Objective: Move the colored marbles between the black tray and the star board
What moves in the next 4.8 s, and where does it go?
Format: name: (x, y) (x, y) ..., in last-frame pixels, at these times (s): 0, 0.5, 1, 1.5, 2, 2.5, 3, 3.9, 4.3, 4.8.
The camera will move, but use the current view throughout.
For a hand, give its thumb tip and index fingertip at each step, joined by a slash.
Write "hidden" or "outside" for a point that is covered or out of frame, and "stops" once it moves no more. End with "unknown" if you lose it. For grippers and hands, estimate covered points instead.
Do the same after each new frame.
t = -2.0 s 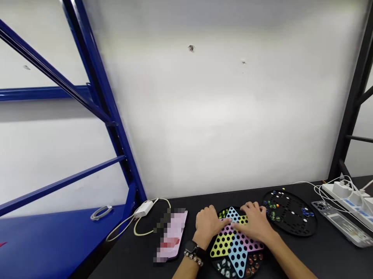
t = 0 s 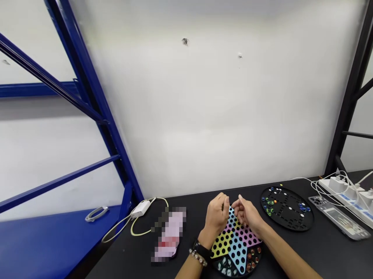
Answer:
pastel star-shaped game board: (236, 238) (236, 238) (236, 238) (236, 238) (236, 238) (235, 236) (224, 214) (229, 210) stops
bunch of yellow marbles: hidden (243, 219) (247, 214) (246, 216) (244, 223) (259, 219) (274, 215) stops
bunch of reddish-brown marbles: (253, 259) (253, 259) (253, 259) (253, 259) (253, 259) (254, 258) (227, 234) (223, 228) stops
bunch of teal marbles: hidden hidden hidden hidden hidden (253, 224) hidden hidden (241, 224) (242, 223)
left hand: (226, 196)/(228, 209) (241, 208)/(241, 209) (214, 219)/(215, 222) (218, 215)/(215, 224) (239, 208)/(237, 214) (238, 241)/(232, 214) (217, 210)/(212, 205) (213, 208)/(210, 207) (213, 207)/(211, 212) (209, 200)/(208, 208)

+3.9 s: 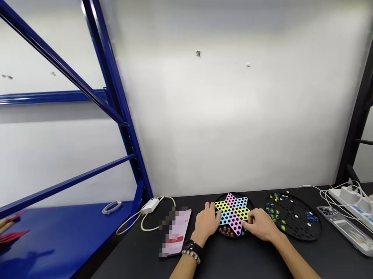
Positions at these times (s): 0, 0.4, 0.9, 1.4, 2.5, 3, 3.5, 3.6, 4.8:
bunch of reddish-brown marbles: (227, 231) (228, 231) (227, 231) hidden (217, 217) hidden hidden hidden hidden
bunch of teal marbles: hidden (246, 229) (247, 228) hidden (235, 225) (224, 235) (225, 237) (225, 237) hidden
left hand: (218, 211)/(215, 209) (218, 210)/(216, 214) (214, 202)/(213, 210) (252, 220)/(251, 216) (222, 227)/(217, 211) (217, 213)/(212, 211) (216, 213)/(215, 217) (215, 214)/(215, 218) (240, 213)/(238, 201)
right hand: (243, 222)/(253, 227) (242, 218)/(252, 226) (246, 204)/(254, 214) (242, 203)/(243, 217) (240, 223)/(242, 218) (233, 241)/(238, 242) (234, 237)/(238, 242) (234, 236)/(239, 241) (253, 196)/(258, 209)

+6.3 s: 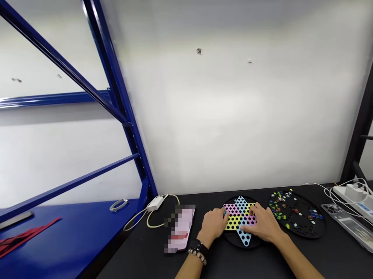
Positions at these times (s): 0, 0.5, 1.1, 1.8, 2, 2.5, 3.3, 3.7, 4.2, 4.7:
bunch of teal marbles: (225, 212) (224, 215) (224, 204) (260, 206) hidden hidden hidden hidden hidden hidden
left hand: (227, 212)/(225, 214) (227, 213)/(224, 218) (226, 198)/(227, 211) (246, 210)/(245, 194) (238, 207)/(237, 193) (247, 228)/(248, 216) stops
right hand: (243, 226)/(251, 219) (244, 226)/(252, 219) (245, 203)/(249, 215) (257, 189)/(255, 202) (272, 192)/(273, 200) (249, 228)/(245, 214) (259, 211)/(256, 205) (280, 204)/(278, 199) (283, 206)/(281, 205) (293, 193)/(291, 192)

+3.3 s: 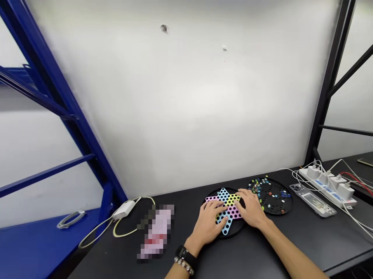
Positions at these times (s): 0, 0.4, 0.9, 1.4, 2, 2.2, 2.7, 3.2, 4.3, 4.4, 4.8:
right hand: (238, 201)/(236, 195) (257, 191)/(255, 187) (260, 193)/(258, 192) (267, 180)/(266, 179) (271, 177)/(270, 182) (266, 180)/(268, 188) (268, 205)/(267, 207) (272, 196)/(277, 204) (275, 196)/(277, 200) (274, 196)/(276, 200) (272, 175)/(272, 182)

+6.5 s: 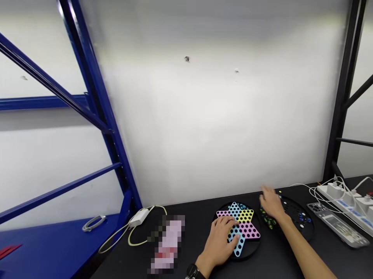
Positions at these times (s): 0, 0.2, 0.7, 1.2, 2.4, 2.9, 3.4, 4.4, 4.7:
right hand: (262, 197)/(260, 188) (278, 199)/(275, 195) (280, 200)/(277, 198) (278, 188)/(276, 191) (272, 194)/(272, 200) (271, 189)/(269, 193) (261, 200)/(265, 204) (281, 208)/(283, 219) (258, 196)/(265, 208)

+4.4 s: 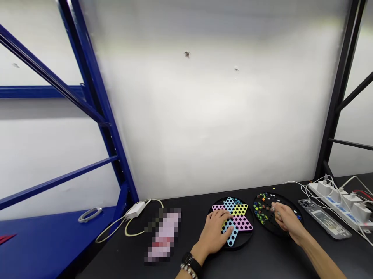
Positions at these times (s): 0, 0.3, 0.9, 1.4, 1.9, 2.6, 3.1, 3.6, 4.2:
right hand: (272, 203)/(274, 213) (252, 191)/(258, 203) (241, 211)/(242, 214) (263, 206)/(260, 199) (270, 193)/(269, 195) (275, 190)/(275, 191) (276, 195)/(278, 202) (290, 193)/(291, 203) unknown

